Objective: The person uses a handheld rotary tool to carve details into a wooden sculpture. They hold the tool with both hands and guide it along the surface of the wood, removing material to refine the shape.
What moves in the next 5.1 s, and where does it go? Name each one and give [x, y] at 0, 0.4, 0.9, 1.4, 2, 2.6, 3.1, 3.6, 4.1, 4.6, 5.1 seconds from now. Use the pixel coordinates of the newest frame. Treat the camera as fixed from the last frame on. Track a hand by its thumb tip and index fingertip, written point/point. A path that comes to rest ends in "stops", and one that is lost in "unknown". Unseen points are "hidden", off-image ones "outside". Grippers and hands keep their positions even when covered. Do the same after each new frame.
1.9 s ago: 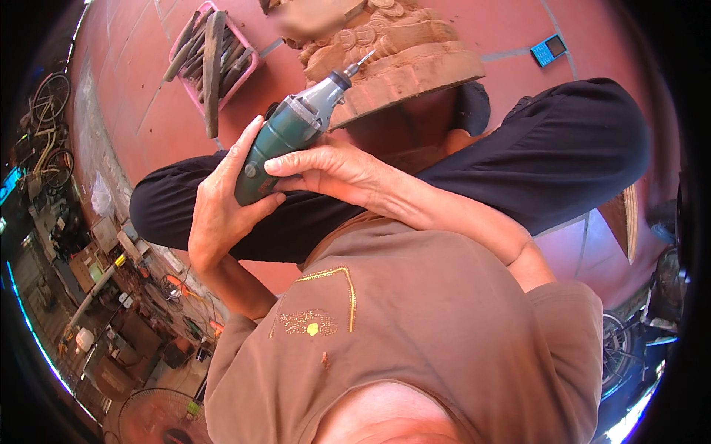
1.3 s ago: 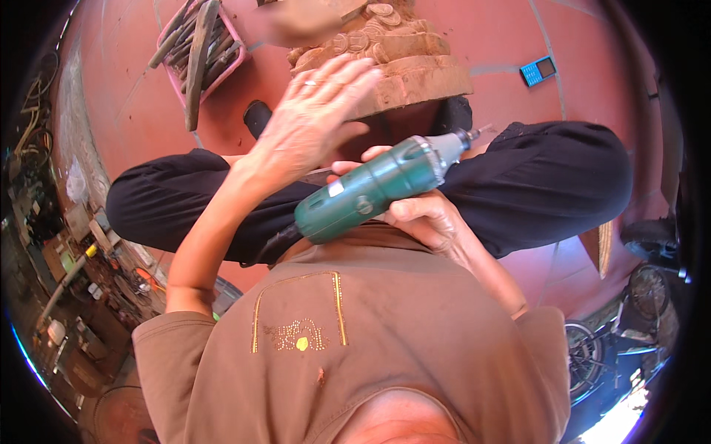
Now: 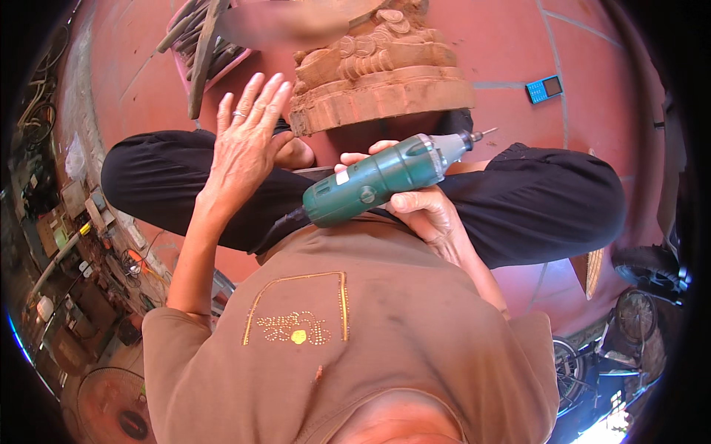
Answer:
green handheld rotary tool: [383, 178] [372, 176] [339, 162] [329, 149] [328, 146] stops
left hand: [284, 134]/[292, 86] [282, 120]/[287, 77] [316, 225]/[306, 138] [296, 199]/[309, 129] [296, 194]/[312, 125] [295, 195]/[313, 126] [295, 193]/[313, 125] [295, 193]/[314, 125] [295, 192]/[313, 123] stops
right hand: [393, 207]/[368, 145] [377, 207]/[351, 149] [335, 181]/[315, 147] [322, 167]/[301, 144] stops

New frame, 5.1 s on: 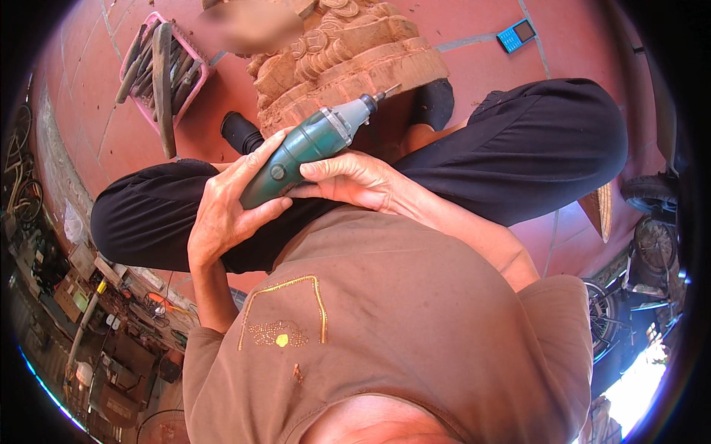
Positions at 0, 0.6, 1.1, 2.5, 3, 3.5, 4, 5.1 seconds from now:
green handheld rotary tool: [303, 150] [302, 146] [300, 143] [294, 130] [295, 134] [299, 138] [302, 143] [304, 150]
left hand: [284, 204]/[282, 130] [284, 202]/[280, 128] [284, 201]/[278, 128] [286, 188]/[269, 118] [287, 193]/[271, 122] [288, 195]/[275, 126] [289, 199]/[279, 131] [287, 205]/[281, 133]
right hand: [301, 169]/[277, 147] [300, 165]/[276, 148] [298, 162]/[276, 144] [294, 142]/[273, 129] [296, 148]/[273, 132] [298, 153]/[277, 135] [301, 158]/[279, 142] [306, 165]/[280, 152]

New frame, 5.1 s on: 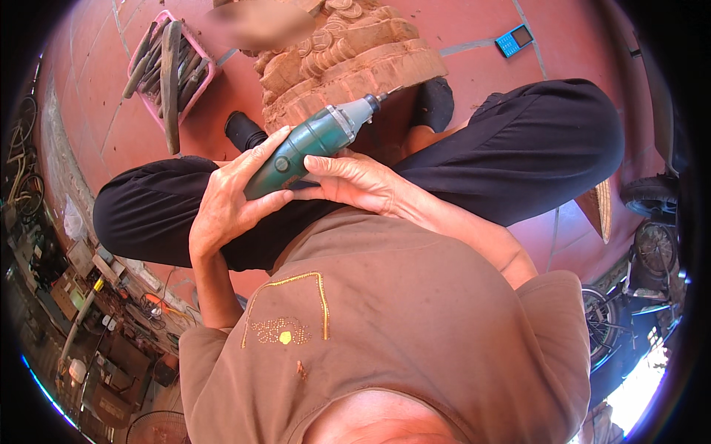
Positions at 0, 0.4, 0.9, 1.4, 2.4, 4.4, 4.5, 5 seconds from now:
green handheld rotary tool: [307, 143] [308, 143] [305, 138] [303, 134] [299, 126] [309, 146] [309, 146] [304, 135]
left hand: [288, 198]/[285, 126] [288, 197]/[285, 125] [290, 193]/[283, 125] [290, 190]/[280, 122] [288, 182]/[275, 116] [287, 202]/[286, 129] [287, 201]/[286, 130] [289, 190]/[281, 122]
right hand: [308, 157]/[283, 146] [308, 157]/[283, 146] [305, 151]/[282, 138] [303, 147]/[280, 136] [300, 137]/[277, 125] [311, 159]/[284, 146] [311, 159]/[283, 146] [306, 146]/[280, 137]

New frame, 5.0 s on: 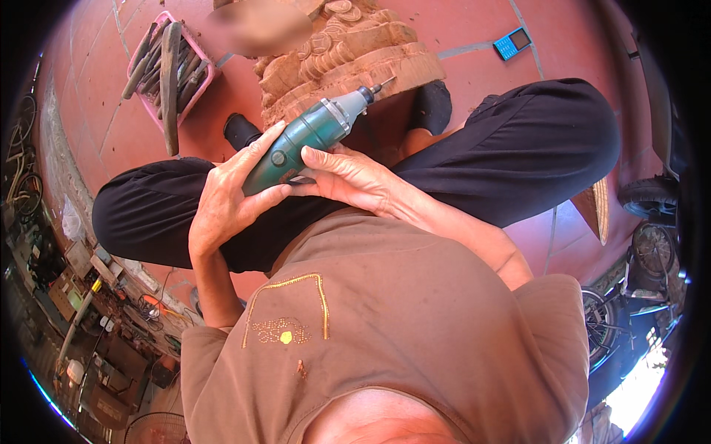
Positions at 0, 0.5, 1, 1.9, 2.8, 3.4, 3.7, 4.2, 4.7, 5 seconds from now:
right hand: [305, 149]/[279, 139] [303, 141]/[278, 126] [301, 135]/[277, 125] [306, 151]/[283, 138] [310, 157]/[282, 147] [305, 147]/[280, 138] [303, 144]/[278, 132] [300, 136]/[275, 125] stops

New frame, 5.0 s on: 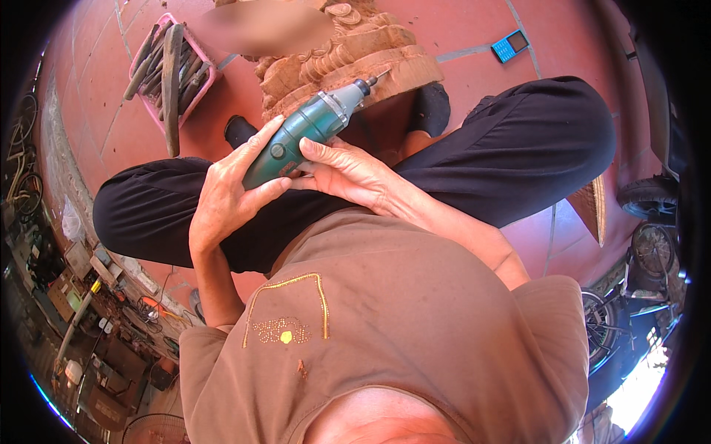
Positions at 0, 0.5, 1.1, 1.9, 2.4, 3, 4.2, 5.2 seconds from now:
green handheld rotary tool: [302, 130] [304, 134] [308, 140] [304, 134] [300, 129] [300, 127] [309, 145] [303, 134]
right hand: [302, 140]/[279, 127] [305, 144]/[281, 131] [308, 152]/[284, 140] [304, 143]/[281, 133] [302, 137]/[279, 125] [301, 136]/[278, 129] [309, 157]/[285, 145] [305, 145]/[279, 133]

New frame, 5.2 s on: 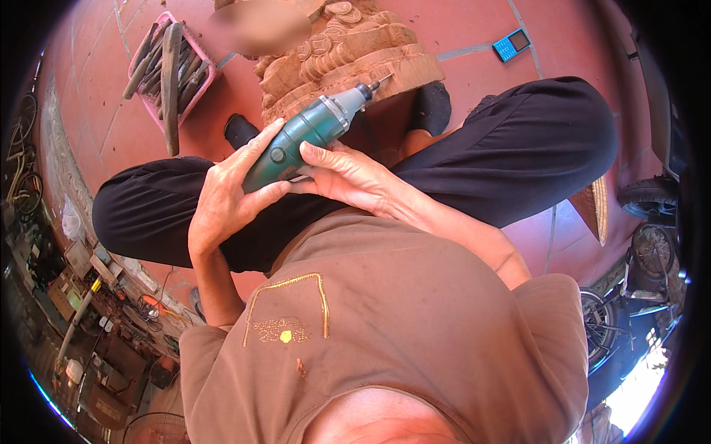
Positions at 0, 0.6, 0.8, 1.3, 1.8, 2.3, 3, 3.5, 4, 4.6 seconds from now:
green handheld rotary tool: [302, 133] [299, 126] [301, 130] [308, 141] [307, 137] [301, 127] [306, 138] [310, 146] [302, 127] [323, 135]
left hand: [287, 188]/[279, 121] [288, 180]/[275, 115] [288, 184]/[278, 118] [289, 196]/[286, 127] [291, 191]/[282, 125] [289, 181]/[276, 116] [289, 193]/[283, 125] [290, 200]/[287, 132] [290, 185]/[276, 120] [299, 197]/[302, 113]
right hand: [304, 144]/[278, 132] [301, 136]/[278, 124] [302, 140]/[278, 126] [309, 153]/[285, 141] [309, 148]/[283, 141] [304, 135]/[279, 128] [307, 149]/[282, 139] [312, 159]/[285, 148] [303, 141]/[277, 133] [322, 150]/[295, 131]

